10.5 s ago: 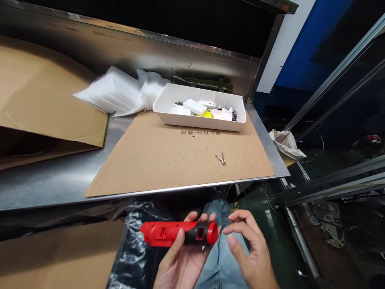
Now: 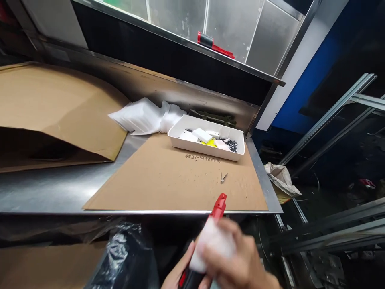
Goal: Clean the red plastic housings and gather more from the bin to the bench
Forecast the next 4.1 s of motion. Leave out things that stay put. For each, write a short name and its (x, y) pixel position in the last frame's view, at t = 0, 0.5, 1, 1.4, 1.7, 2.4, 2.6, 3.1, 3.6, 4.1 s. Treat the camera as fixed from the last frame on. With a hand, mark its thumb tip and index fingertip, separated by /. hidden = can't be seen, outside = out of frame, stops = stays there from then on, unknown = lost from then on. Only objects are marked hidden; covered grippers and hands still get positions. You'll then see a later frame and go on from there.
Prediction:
red plastic housing with black grip: hidden hidden (200, 219) (194, 225) (196, 218) (195, 210) (192, 215) (200, 207) (198, 212) (200, 211)
white wiping pad: (211, 243) (222, 216) (209, 196) (201, 217) (196, 222) (215, 178) (203, 198) (214, 190) (212, 201) (209, 189)
right hand: (223, 236)/(211, 221) (223, 226)/(212, 212) (207, 201)/(201, 195) (203, 206)/(195, 199) (202, 208)/(194, 199) (203, 196)/(198, 188) (201, 197)/(196, 190) (213, 196)/(205, 189) (211, 195)/(204, 187) (203, 199)/(201, 189)

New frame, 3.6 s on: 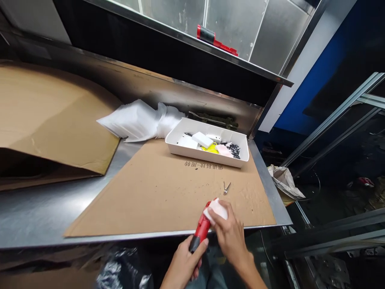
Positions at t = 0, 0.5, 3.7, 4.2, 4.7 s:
red plastic housing with black grip: (202, 230) (203, 227) hidden hidden (235, 282)
white wiping pad: (215, 211) (212, 199) (237, 143) stops
left hand: (211, 233)/(204, 242) (212, 242)/(206, 237) unknown
right hand: (216, 209)/(207, 200) (207, 215)/(205, 202) outside unknown

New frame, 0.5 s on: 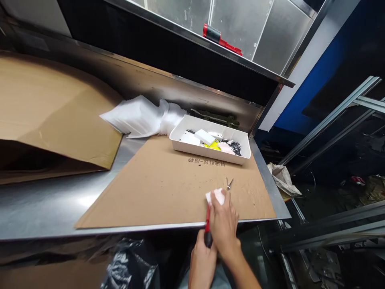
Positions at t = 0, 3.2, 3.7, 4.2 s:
red plastic housing with black grip: (208, 223) hidden hidden (239, 274)
white wiping pad: (215, 197) (238, 143) stops
right hand: (213, 212)/(209, 199) outside unknown

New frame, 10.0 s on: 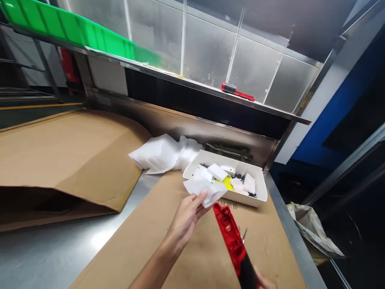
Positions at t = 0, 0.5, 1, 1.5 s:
white foam sleeve: (205, 189) (230, 244) (224, 271) outside
left hand: (207, 190)/(212, 191) (232, 267)/(232, 242) outside outside

